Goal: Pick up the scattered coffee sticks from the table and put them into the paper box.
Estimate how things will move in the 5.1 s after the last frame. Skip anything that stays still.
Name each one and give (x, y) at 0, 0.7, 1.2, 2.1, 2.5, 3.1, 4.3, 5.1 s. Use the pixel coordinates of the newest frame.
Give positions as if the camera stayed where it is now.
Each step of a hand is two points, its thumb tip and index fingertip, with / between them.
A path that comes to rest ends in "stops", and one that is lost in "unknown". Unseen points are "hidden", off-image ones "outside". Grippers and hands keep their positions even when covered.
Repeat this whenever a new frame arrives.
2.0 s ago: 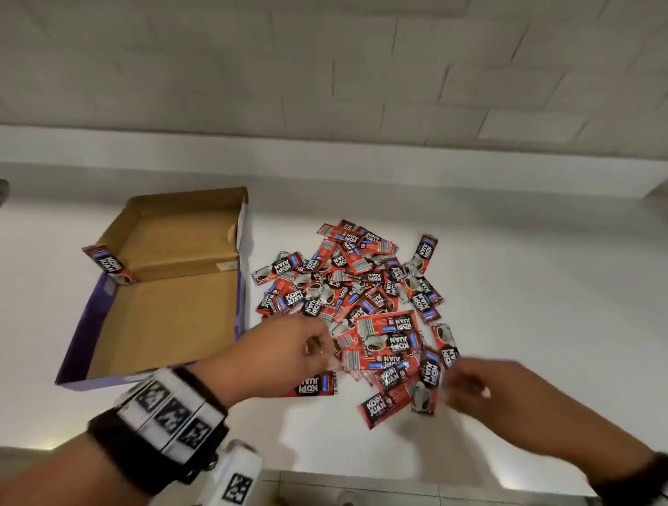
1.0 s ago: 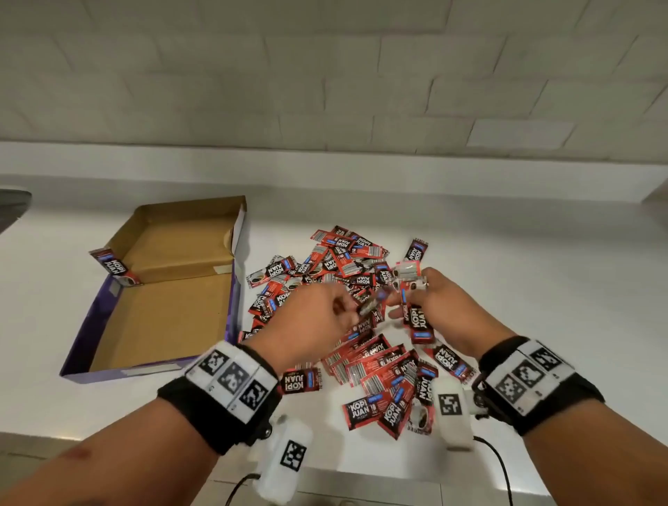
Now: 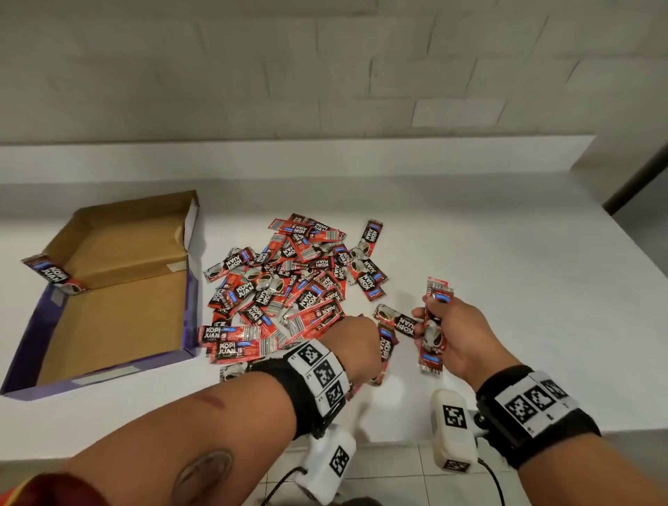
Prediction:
bunch of red coffee sticks: (434, 326) (430, 327) (424, 322) (410, 302) (407, 306) (367, 277) (326, 254) (208, 238)
left hand: (369, 360)/(364, 352) (340, 335)/(347, 316) (343, 339)/(355, 324) (391, 315)/(416, 275) (311, 324)/(298, 295) (364, 275)/(346, 264) (321, 278)/(312, 244) (183, 235)/(212, 234)
right hand: (428, 301)/(423, 301) (422, 301)/(416, 300) (415, 298)/(409, 296) (389, 300)/(383, 294) (384, 289)/(388, 283) (357, 274)/(354, 267) (302, 243)/(301, 242) (164, 244)/(206, 210)

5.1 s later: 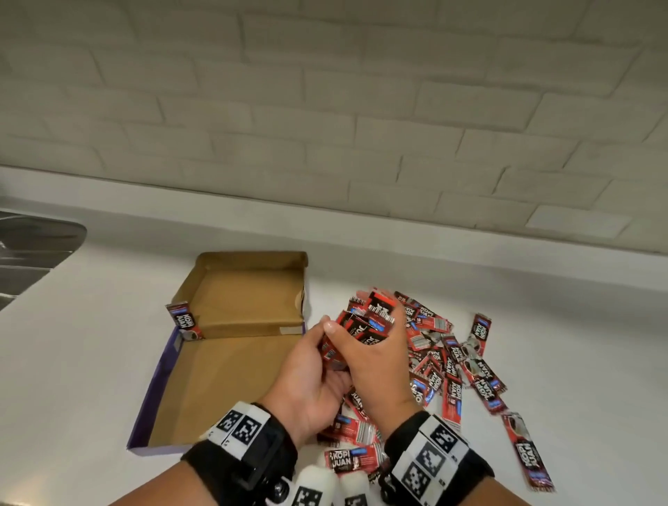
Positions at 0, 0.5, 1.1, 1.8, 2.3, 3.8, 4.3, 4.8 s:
bunch of red coffee sticks: (361, 326) (333, 343) (317, 327) (296, 325) (292, 347) (286, 344) stops
left hand: (336, 317)/(364, 322) (310, 334)/(342, 341) (318, 364)/(327, 339) (307, 335)/(294, 331) (309, 349)/(297, 340) (387, 378)/(364, 350) (382, 366)/(380, 363) (363, 332)/(366, 325)
right hand: (326, 328)/(363, 297) (312, 329)/(325, 319) (297, 324)/(307, 310) (448, 375)/(463, 351) (438, 390)/(460, 358) (404, 388)/(426, 368) (412, 385)/(421, 378) (443, 354)/(435, 346)

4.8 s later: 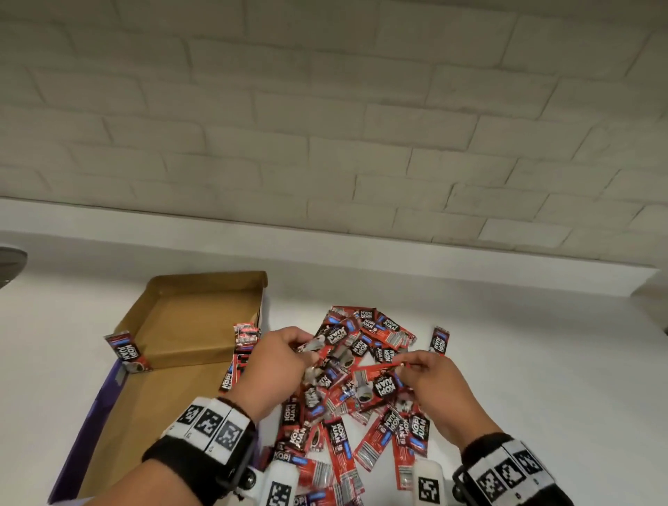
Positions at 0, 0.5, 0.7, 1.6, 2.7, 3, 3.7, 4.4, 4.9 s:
bunch of red coffee sticks: (353, 373) (360, 381) (375, 382) (399, 390) (460, 399) (449, 402) (429, 409) (392, 388) (353, 379)
left hand: (316, 353)/(319, 346) (350, 383)/(350, 367) (362, 398)/(364, 367) (395, 410)/(384, 407) outside/(332, 479) outside/(320, 494) outside/(322, 499) (368, 380)/(348, 363) (346, 368)/(384, 369)
right hand: (398, 371)/(390, 363) (372, 365)/(371, 357) (390, 362)/(387, 357) (384, 360)/(374, 356) (441, 369)/(441, 372) (429, 373)/(430, 375) (412, 373)/(402, 374) (372, 364)/(364, 368) (328, 376)/(336, 353)

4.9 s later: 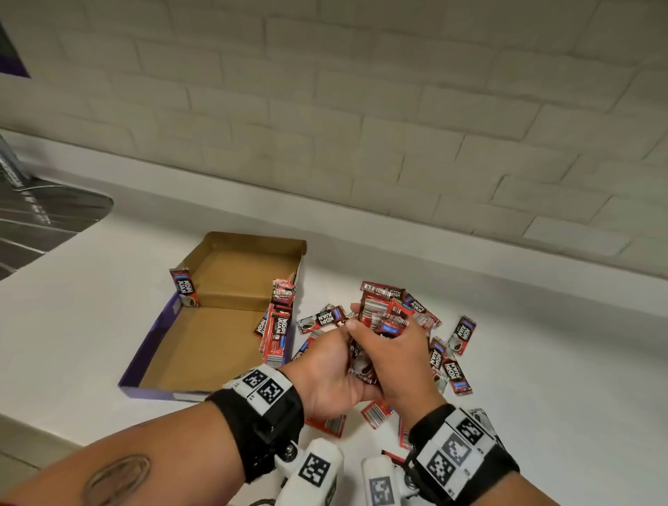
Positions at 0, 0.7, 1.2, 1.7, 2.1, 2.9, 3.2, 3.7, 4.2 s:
bunch of red coffee sticks: (374, 336) (346, 328) (265, 336) (274, 339) (282, 312) (276, 317) stops
left hand: (369, 325)/(403, 332) (348, 349)/(356, 334) (273, 350)/(268, 343) (273, 360)/(261, 343) (283, 329)/(270, 308) (269, 336)/(257, 314) (364, 316)/(363, 303) (393, 350)/(393, 349) (379, 381)/(369, 365)
right hand: (352, 328)/(361, 310) (328, 317)/(324, 300) (439, 376)/(445, 365) (510, 436)/(507, 428) (512, 433)/(511, 414) (504, 427)/(506, 417) (491, 405)/(489, 396) (421, 328)/(439, 334) (424, 337)/(431, 339)

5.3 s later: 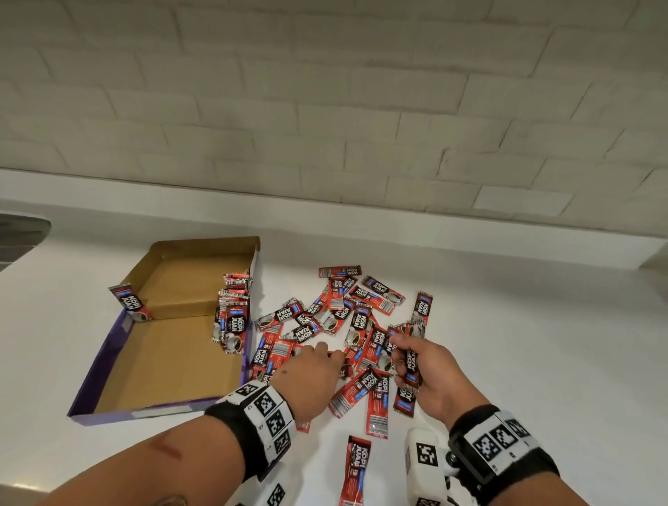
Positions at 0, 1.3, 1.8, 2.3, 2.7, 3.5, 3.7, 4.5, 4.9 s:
bunch of red coffee sticks: (408, 360) (402, 368) (406, 373) (379, 359) (404, 373) (410, 369) (400, 367) (321, 322) (316, 330)
left hand: (312, 383)/(329, 359) (331, 335)/(328, 332) (291, 351)/(289, 345) (386, 344)/(367, 327) (383, 355)/(363, 333) (306, 354)/(301, 355) (322, 341)/(316, 338) (339, 319)/(334, 296) (335, 330)/(330, 312)
right hand: (391, 343)/(388, 342) (392, 347)/(385, 347) (393, 349)/(389, 354) (382, 323)/(352, 336) (390, 347)/(378, 352) (396, 335)/(387, 348) (389, 328)/(378, 339) (308, 361)/(291, 358) (293, 364)/(279, 356)

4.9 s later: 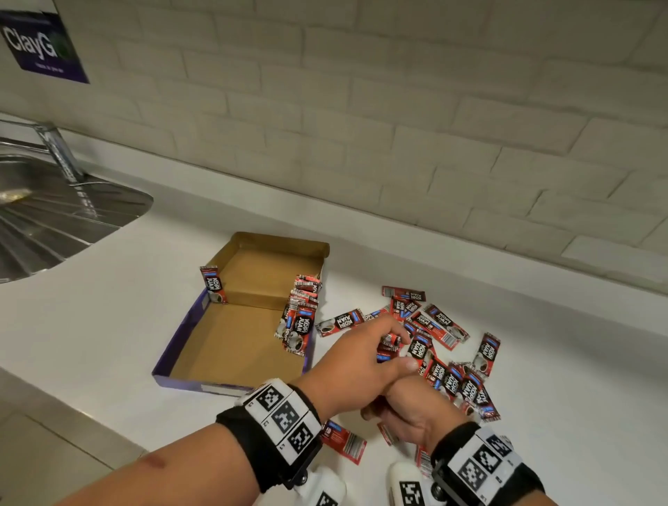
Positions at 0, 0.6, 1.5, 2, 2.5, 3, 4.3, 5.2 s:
bunch of red coffee sticks: (390, 352) (322, 305) (280, 311) (271, 316) (279, 319) (269, 328) (275, 330) (275, 330)
bunch of red coffee sticks: hidden hidden hidden hidden hidden hidden (465, 419) (471, 400)
left hand: (414, 357)/(411, 337) (332, 308)/(332, 301) (287, 309)/(287, 300) (255, 317)/(257, 315) (273, 321)/(274, 332) (251, 328)/(251, 331) (320, 406)/(324, 398) (402, 381)/(403, 379)
right hand: (358, 378)/(347, 367) (362, 380)/(361, 354) (496, 420)/(497, 418) (500, 422)/(501, 421) (504, 428)/(505, 425) (510, 437)/(510, 437) (459, 431)/(475, 423) (496, 424)/(502, 409)

